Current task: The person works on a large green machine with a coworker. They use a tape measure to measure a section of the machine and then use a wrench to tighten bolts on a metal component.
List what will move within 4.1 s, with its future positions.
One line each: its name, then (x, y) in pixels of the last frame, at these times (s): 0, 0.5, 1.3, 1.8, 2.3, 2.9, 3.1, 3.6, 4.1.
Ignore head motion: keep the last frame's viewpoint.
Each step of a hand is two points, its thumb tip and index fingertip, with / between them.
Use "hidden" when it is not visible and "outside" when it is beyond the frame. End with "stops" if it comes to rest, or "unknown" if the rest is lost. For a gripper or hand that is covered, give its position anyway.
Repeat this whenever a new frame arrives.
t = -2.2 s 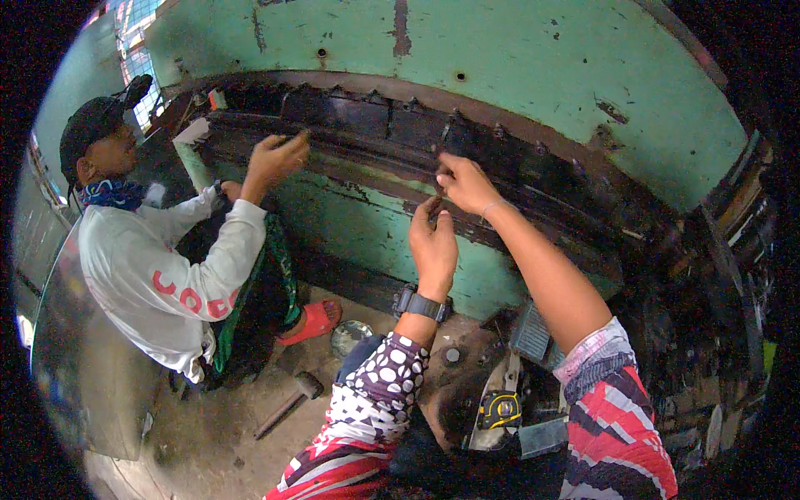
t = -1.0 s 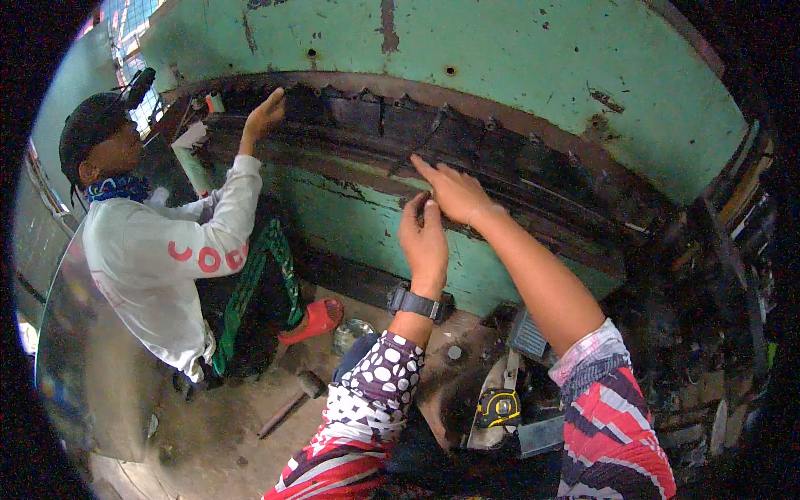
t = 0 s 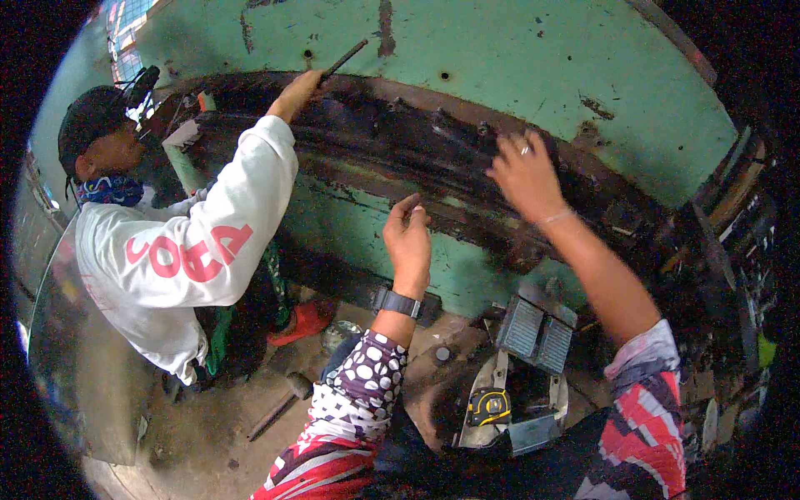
long L-shaped hex key wrench: (468, 149) (410, 101) (466, 91) (479, 100) (470, 119) (473, 120) (452, 130) (415, 99) (408, 85)
left hand: (421, 209)/(418, 196) (407, 204)/(403, 193) (417, 207)/(416, 196) (427, 208)/(427, 196) (423, 210)/(421, 201) (430, 210)/(428, 201) (429, 209)/(427, 200) (431, 208)/(432, 199) (434, 209)/(434, 198)
right hand: (493, 174)/(501, 162) (423, 143)/(408, 102) (464, 97)/(475, 75) (473, 105)/(496, 87) (471, 121)/(493, 112) (484, 119)/(490, 113) (467, 125)/(472, 116) (421, 97)/(425, 90) (416, 79)/(421, 73)

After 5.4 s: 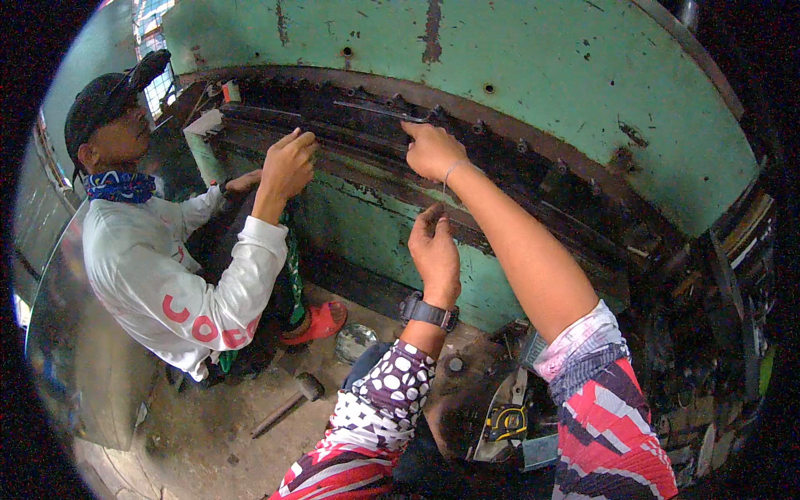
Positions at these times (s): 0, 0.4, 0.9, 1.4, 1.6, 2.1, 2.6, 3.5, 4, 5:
long L-shaped hex key wrench: (381, 112) (377, 115) (442, 118) (410, 132) (404, 70) (425, 152) (408, 105) (476, 140) (470, 150) (445, 148)
right hand: (412, 145)/(404, 125) (391, 140)/(386, 123) (446, 117)/(458, 88) (406, 159)/(403, 148) (398, 112)/(407, 77) (443, 196)/(432, 158) (399, 136)/(387, 88) (471, 166)/(486, 139) (472, 177)/(487, 160) (453, 140)/(449, 171)

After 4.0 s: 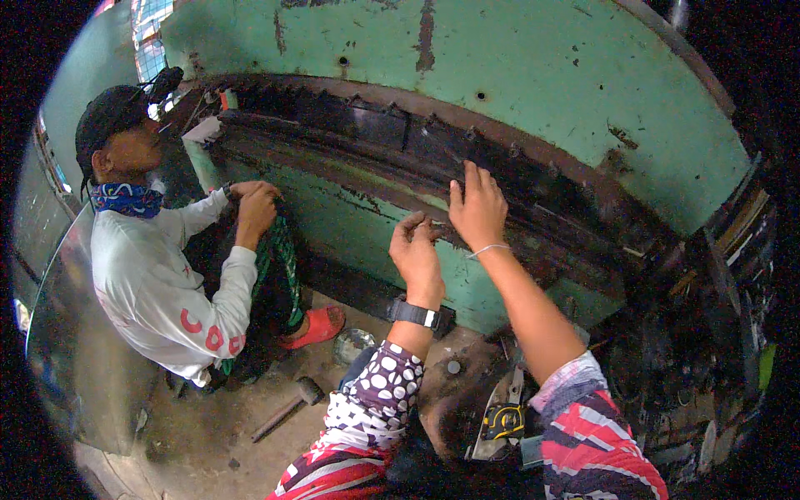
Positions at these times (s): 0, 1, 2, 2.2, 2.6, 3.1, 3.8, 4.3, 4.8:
long L-shaped hex key wrench: (451, 154) (427, 154) (426, 155) (424, 148) (424, 161) (460, 145) (460, 95) (455, 89) (441, 81)
left hand: (426, 222)/(424, 215) (426, 224)/(423, 218) (431, 242)/(429, 233) (424, 233)/(422, 222) (416, 236)/(417, 227) (423, 233)/(425, 224) (429, 232)/(432, 224) (435, 233)/(437, 224) (437, 233)/(440, 224)
right hand: (454, 180)/(469, 162) (434, 145)/(433, 176) (429, 158)/(429, 163) (426, 157)/(432, 164) (426, 168)/(431, 179) (432, 145)/(444, 142) (428, 122)/(435, 114) (428, 126)/(434, 109) (417, 118)/(424, 99)

